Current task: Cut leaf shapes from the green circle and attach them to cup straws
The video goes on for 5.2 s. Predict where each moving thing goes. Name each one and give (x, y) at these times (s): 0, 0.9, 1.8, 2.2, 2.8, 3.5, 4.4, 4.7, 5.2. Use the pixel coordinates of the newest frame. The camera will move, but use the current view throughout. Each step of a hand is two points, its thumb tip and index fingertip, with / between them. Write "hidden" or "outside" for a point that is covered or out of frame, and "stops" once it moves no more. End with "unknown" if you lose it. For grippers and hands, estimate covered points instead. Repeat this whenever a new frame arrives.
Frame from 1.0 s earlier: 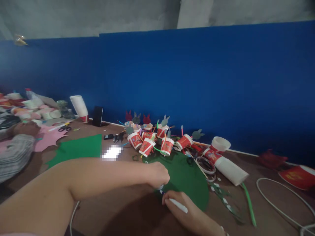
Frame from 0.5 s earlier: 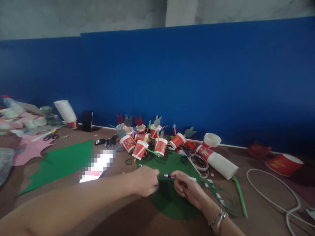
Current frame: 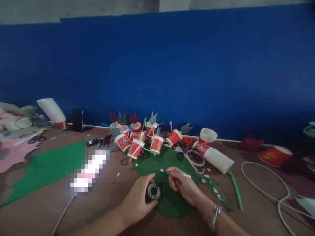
white marker with purple tip: (176, 174) (172, 177) (172, 176) (172, 177) (172, 177) (166, 191) (157, 182) (151, 182) (153, 208)
left hand: (151, 202)/(154, 176) (149, 206)/(156, 175) (155, 207)/(154, 186) (152, 203)/(154, 187) (151, 204)/(154, 187) (152, 206)/(153, 189) (153, 208)/(153, 188) (154, 208)/(154, 185) (151, 203)/(152, 188)
right hand: (170, 172)/(168, 173) (165, 175)/(162, 179) (165, 175)/(163, 178) (165, 175)/(162, 178) (165, 174)/(162, 178) (158, 183)/(164, 193) (152, 179)/(157, 185) (150, 182)/(149, 187) (149, 198)/(150, 200)

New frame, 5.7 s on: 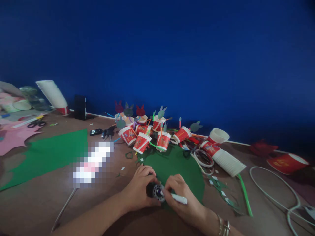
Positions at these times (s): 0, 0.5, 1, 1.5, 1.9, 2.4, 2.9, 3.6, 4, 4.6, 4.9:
white marker with purple tip: (174, 197) (175, 174) (182, 171) (182, 172) (186, 175) (178, 192) (178, 191) (169, 183) (156, 196) (177, 217) (177, 192)
small clear tape roll: (158, 193) (159, 193) (164, 197) stops
left hand: (162, 210)/(160, 186) (161, 209)/(161, 187) (165, 211)/(167, 190) (166, 214)/(168, 193) (167, 216)/(167, 193) (166, 214)/(165, 193) (163, 213)/(165, 193) (166, 217)/(164, 190) (163, 212)/(161, 191) (167, 214)/(165, 192) (165, 218)/(163, 192)
right hand: (165, 189)/(167, 196) (170, 168)/(174, 175) (181, 163)/(181, 171) (180, 164)/(180, 173) (183, 165)/(184, 176) (171, 180)/(179, 193) (170, 181)/(178, 193) (164, 181)/(170, 190) (155, 196)/(156, 192) (169, 202)/(169, 209) (168, 185)/(174, 194)

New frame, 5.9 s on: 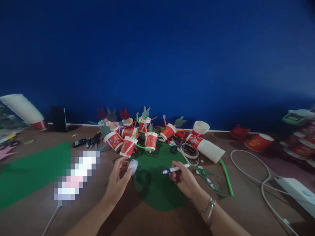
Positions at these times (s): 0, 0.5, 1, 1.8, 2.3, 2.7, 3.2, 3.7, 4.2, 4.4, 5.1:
white marker with purple tip: (176, 168) (172, 166) (174, 166) (173, 182) (172, 185) (172, 186) (171, 185) (171, 183) (173, 179) (173, 178) (174, 181)
small clear tape roll: (133, 167) (152, 192) (157, 190) (147, 169) stops
dark green felt circle: (160, 176) (159, 172) (159, 172) (159, 168) stops
left hand: (131, 167)/(128, 158) (149, 200)/(150, 174) (155, 197)/(158, 177) (148, 169)/(147, 163) stops
right hand: (172, 161)/(175, 170) (170, 157)/(168, 165) (171, 159)/(170, 165) (164, 180)/(170, 186) (163, 182)/(170, 186) (162, 183)/(169, 186) (163, 182)/(169, 186) (163, 179)/(169, 183) (165, 174)/(170, 181) (165, 174)/(170, 180) (167, 178)/(172, 182)

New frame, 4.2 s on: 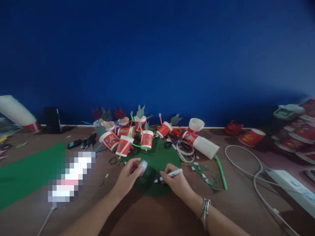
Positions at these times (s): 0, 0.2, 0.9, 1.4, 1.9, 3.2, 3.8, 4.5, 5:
right hand: (161, 172)/(166, 177) (161, 171)/(166, 177) (163, 175)/(168, 179) (162, 179)/(167, 182) (166, 175)/(172, 178) (164, 176)/(169, 179) (165, 171)/(170, 176) stops

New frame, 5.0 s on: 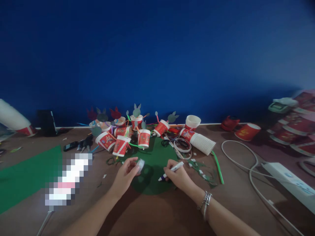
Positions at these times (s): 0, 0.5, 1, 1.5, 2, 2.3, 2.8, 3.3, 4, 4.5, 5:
white marker with purple tip: (171, 172) (172, 172) (172, 174) (172, 173) (171, 177) (171, 177) (170, 174) (171, 174) (171, 176) (167, 181) (167, 182)
right hand: (164, 168)/(169, 173) (167, 171)/(170, 173) (166, 174)/(170, 175) (163, 171)/(169, 174) (161, 176)/(168, 179) (161, 177)/(168, 179) (161, 173)/(167, 177) (163, 173)/(169, 177) (160, 175)/(168, 178) (158, 182)/(163, 183) (157, 184)/(163, 185)

